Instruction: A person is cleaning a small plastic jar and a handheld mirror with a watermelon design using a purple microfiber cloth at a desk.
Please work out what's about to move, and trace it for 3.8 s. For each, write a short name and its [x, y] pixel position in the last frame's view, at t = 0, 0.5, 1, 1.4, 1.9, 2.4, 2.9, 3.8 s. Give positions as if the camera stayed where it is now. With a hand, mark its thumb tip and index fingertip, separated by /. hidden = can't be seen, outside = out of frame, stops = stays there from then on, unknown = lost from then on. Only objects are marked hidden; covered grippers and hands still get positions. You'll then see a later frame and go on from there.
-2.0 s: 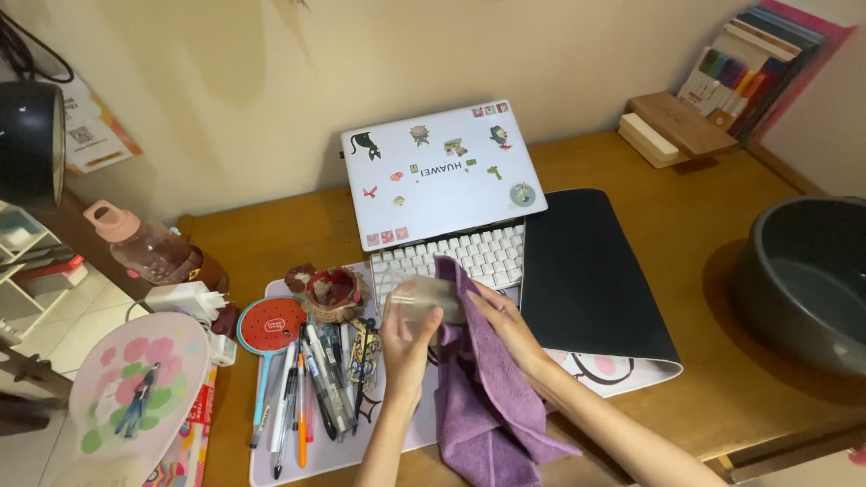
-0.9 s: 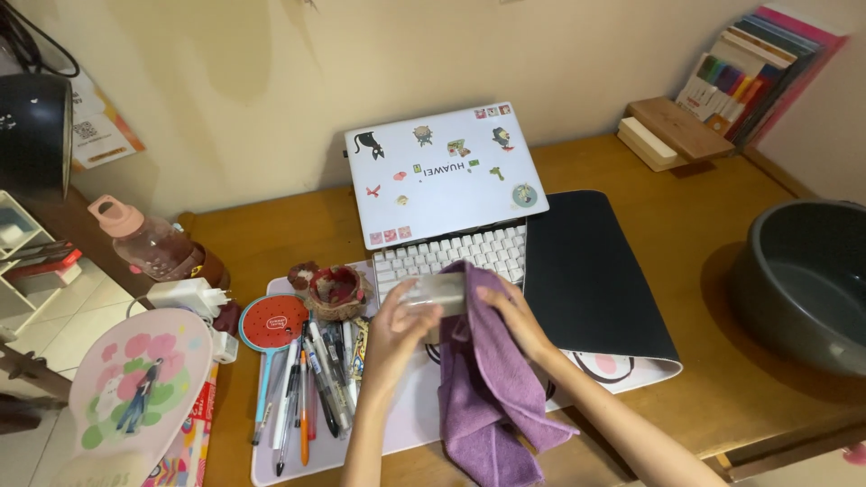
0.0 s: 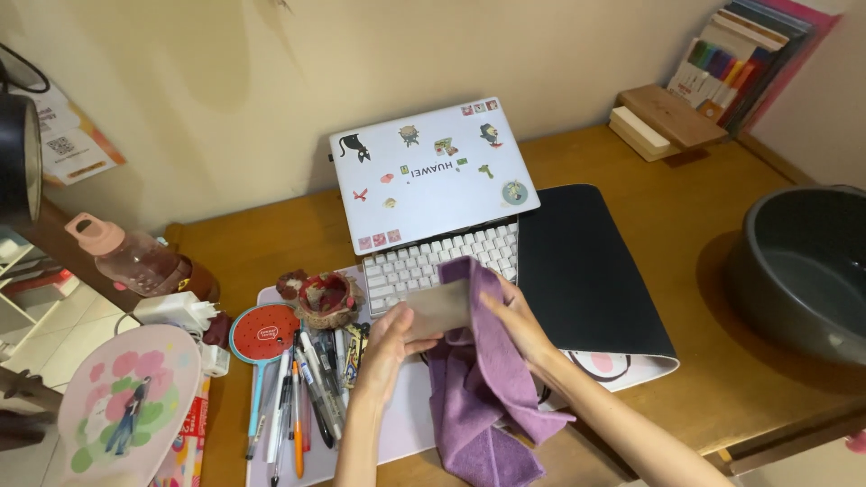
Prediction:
small translucent plastic jar: [436, 308] [450, 313] [426, 310] [434, 301] [427, 324] [405, 312] [408, 310] [427, 312]
purple microfiber cloth: [484, 379] [490, 383] [487, 384] [487, 388] [487, 388] [484, 388] [553, 352] [537, 357]
left hand: [405, 309]/[423, 302] [416, 315]/[435, 305] [425, 311]/[421, 304] [470, 339]/[420, 286] [462, 332]/[414, 302] [436, 318]/[392, 296] [435, 322]/[397, 296] [337, 301]/[349, 304]
right hand: [472, 292]/[466, 266] [500, 309]/[485, 292] [462, 308]/[462, 277] [481, 292]/[475, 273] [474, 278]/[468, 284] [474, 272]/[453, 297] [544, 242]/[527, 235] [557, 243]/[536, 257]

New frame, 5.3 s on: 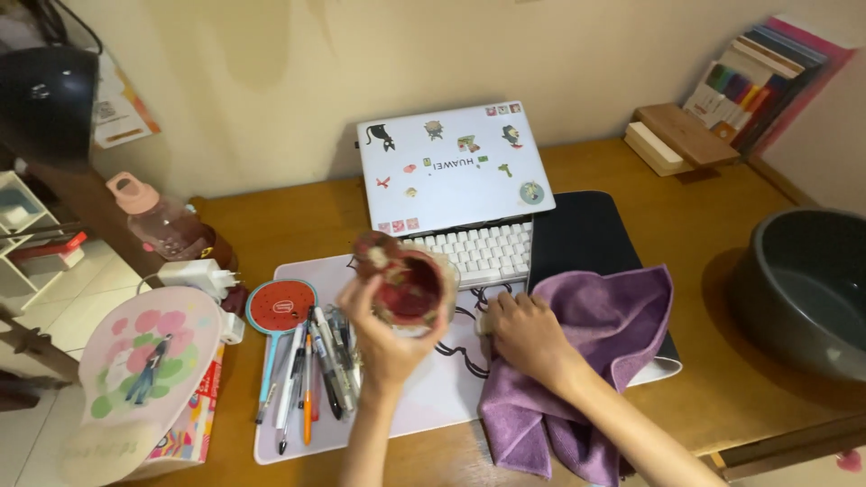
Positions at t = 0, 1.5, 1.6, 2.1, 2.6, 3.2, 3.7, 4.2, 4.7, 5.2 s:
purple microfiber cloth: [575, 358] [508, 409] [485, 425] outside outside outside outside outside stops
red fabric doll holder with lace trim: [407, 288] [401, 350] [365, 373] outside outside outside outside outside outside outside
left hand: [440, 302]/[375, 275] [438, 364]/[347, 353] [408, 383]/[310, 378] outside outside outside outside outside outside outside
right hand: [499, 328]/[497, 316] [511, 309]/[510, 338] [474, 324]/[460, 336] outside/[237, 445] outside outside/[261, 481] outside/[265, 475] outside/[235, 486] outside outside

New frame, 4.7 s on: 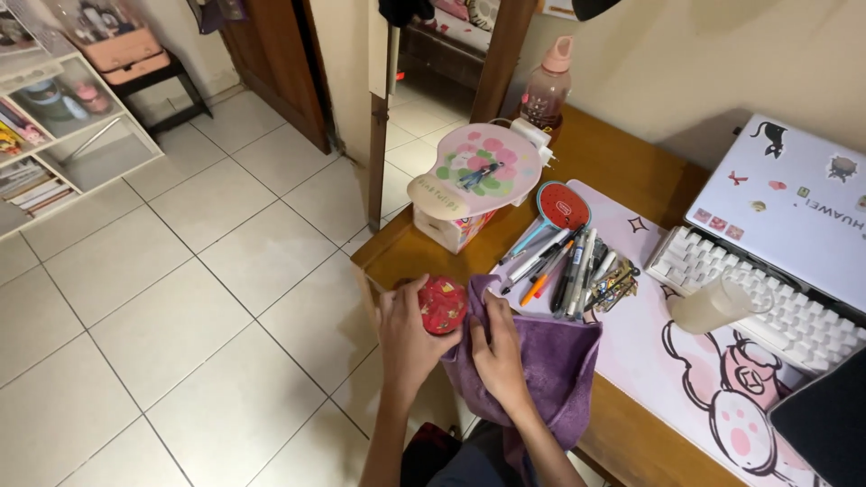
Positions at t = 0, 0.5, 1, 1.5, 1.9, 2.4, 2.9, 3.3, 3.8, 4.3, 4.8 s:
purple microfiber cloth: [533, 368] [533, 367] [533, 370] [532, 369] [533, 369] [534, 369] [539, 372] [523, 352] [509, 366] [515, 353] [519, 362]
red fabric doll holder with lace trim: [440, 304] [425, 300] [409, 293] [424, 298] [422, 295] [404, 293] [372, 293] [348, 317] [340, 316] [340, 322] [333, 325]
left hand: [462, 326]/[426, 277] [455, 321]/[408, 268] [449, 300]/[383, 268] [450, 312]/[403, 273] [452, 311]/[401, 263] [444, 303]/[376, 270] [356, 302]/[358, 277] [320, 328]/[334, 296] [313, 331]/[325, 305] [312, 339]/[325, 309] [305, 343]/[319, 313]
right hand: [476, 318]/[478, 291] [480, 320]/[478, 293] [480, 322]/[479, 294] [477, 324]/[475, 297] [476, 323]/[474, 296] [473, 322]/[480, 297] [482, 322]/[498, 295] [468, 280]/[475, 245] [425, 360]/[380, 335] [429, 299]/[426, 273] [417, 290]/[431, 259]

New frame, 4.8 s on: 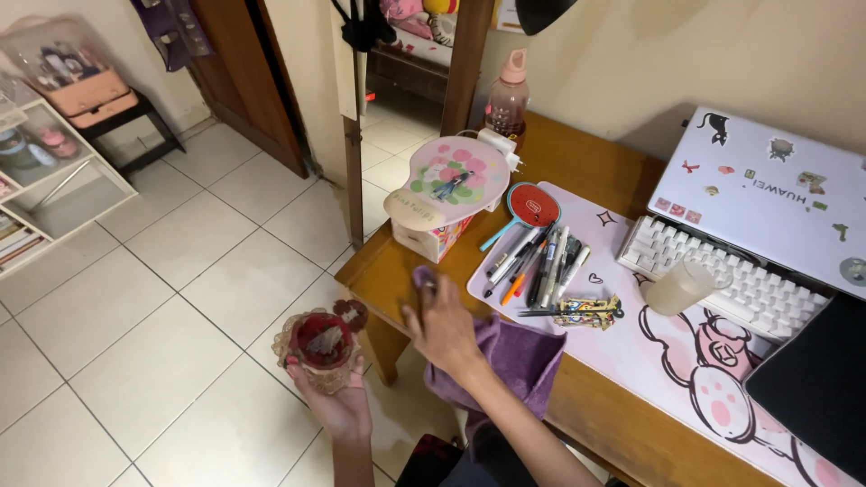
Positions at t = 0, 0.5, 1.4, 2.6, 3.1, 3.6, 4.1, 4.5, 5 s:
purple microfiber cloth: [505, 363] [504, 373] [842, 459] [826, 465] [829, 457] [778, 467] [789, 469] [797, 475] [781, 475]
red fabric doll holder with lace trim: [321, 345] [340, 344] [742, 358] [777, 351] [779, 338] [769, 347] [772, 352] [781, 366] [776, 346]
left hand: [294, 366]/[306, 335] [309, 360]/[335, 320] [740, 405]/[730, 319] [781, 397]/[779, 309] [788, 347]/[775, 319] [779, 359]/[768, 329] [784, 366]/[765, 332] [768, 380]/[772, 342] [789, 377]/[756, 312]
right hand: [400, 303]/[412, 272] [449, 352]/[423, 318] [862, 353]/[861, 348] [858, 353]/outside outside [806, 409]/[829, 372] [836, 421]/outside [830, 426]/outside [799, 420]/[837, 388]

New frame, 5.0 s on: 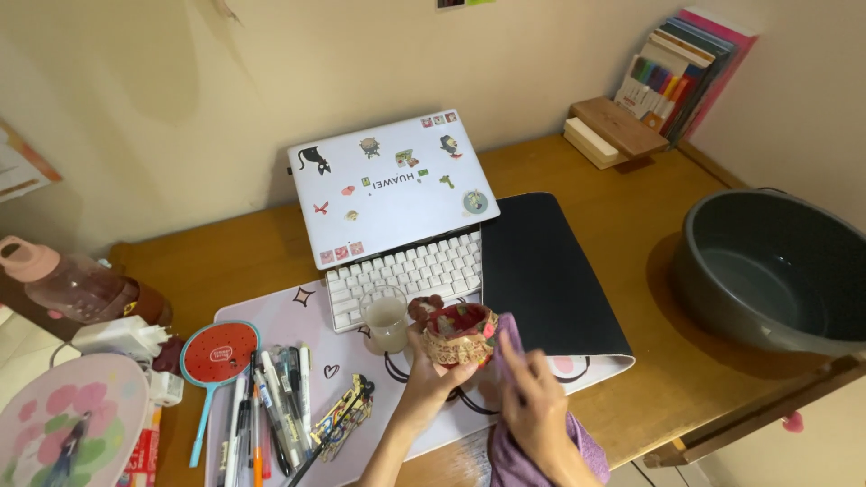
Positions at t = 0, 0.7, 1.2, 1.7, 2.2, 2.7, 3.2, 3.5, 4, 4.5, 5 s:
purple microfiber cloth: [530, 436] [532, 434] [531, 436] [535, 440] [535, 430] [536, 437] [533, 428] [535, 428] [545, 407] [556, 382] [551, 376]
red fabric doll holder with lace trim: [459, 334] [457, 340] [472, 338] [464, 337] [464, 339] [466, 344] [476, 338] [470, 339] [464, 333] [465, 340] [462, 291]
left hand: [476, 364]/[435, 308] [489, 365]/[467, 322] [488, 372]/[472, 314] [489, 368]/[466, 312] [491, 367]/[456, 315] [495, 377]/[459, 317] [502, 373]/[464, 315] [492, 371]/[456, 316] [475, 363]/[447, 310] [461, 370]/[461, 323] [454, 375]/[458, 369]
right hand: [512, 369]/[506, 336] [522, 369]/[513, 341] [520, 365]/[511, 338] [524, 368]/[510, 346] [533, 354]/[522, 328] [539, 366]/[511, 350] [544, 353]/[527, 319] [518, 369]/[503, 341] [550, 324]/[563, 279] [517, 330]/[489, 300] [492, 314]/[487, 302]

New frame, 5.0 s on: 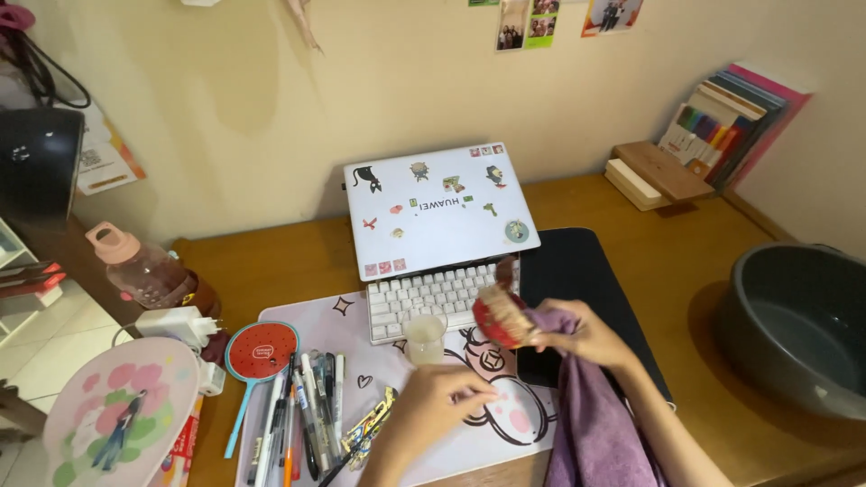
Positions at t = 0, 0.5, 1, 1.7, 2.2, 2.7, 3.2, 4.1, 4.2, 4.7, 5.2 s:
small translucent plastic jar: [425, 338] [427, 337] [414, 330] [478, 314] [484, 327] stops
purple microfiber cloth: [590, 413] [579, 421] [573, 426] [581, 421] [579, 423] [581, 425] [580, 424] [578, 426] [579, 426] [578, 425] [572, 423]
red fabric doll holder with lace trim: [503, 317] [482, 335] [476, 340] [484, 350] [488, 354] [487, 355] stops
left hand: [494, 398]/[498, 393] [454, 351]/[413, 312] [439, 340]/[408, 311] [501, 330]/[470, 290] [506, 352]/[478, 309] [493, 355]/[474, 318] [491, 354]/[473, 318] [492, 356]/[473, 326] [493, 355]/[473, 326] [496, 377]/[468, 328] [416, 340]/[388, 302]
right hand: [533, 343]/[528, 331] [492, 378]/[493, 365] [506, 365]/[493, 356] [498, 336]/[508, 322] [505, 336]/[509, 329] [504, 333]/[508, 328] [506, 330]/[508, 332] [505, 329]/[511, 331] [505, 331]/[511, 331] [505, 329]/[512, 331] [503, 335]/[518, 339]

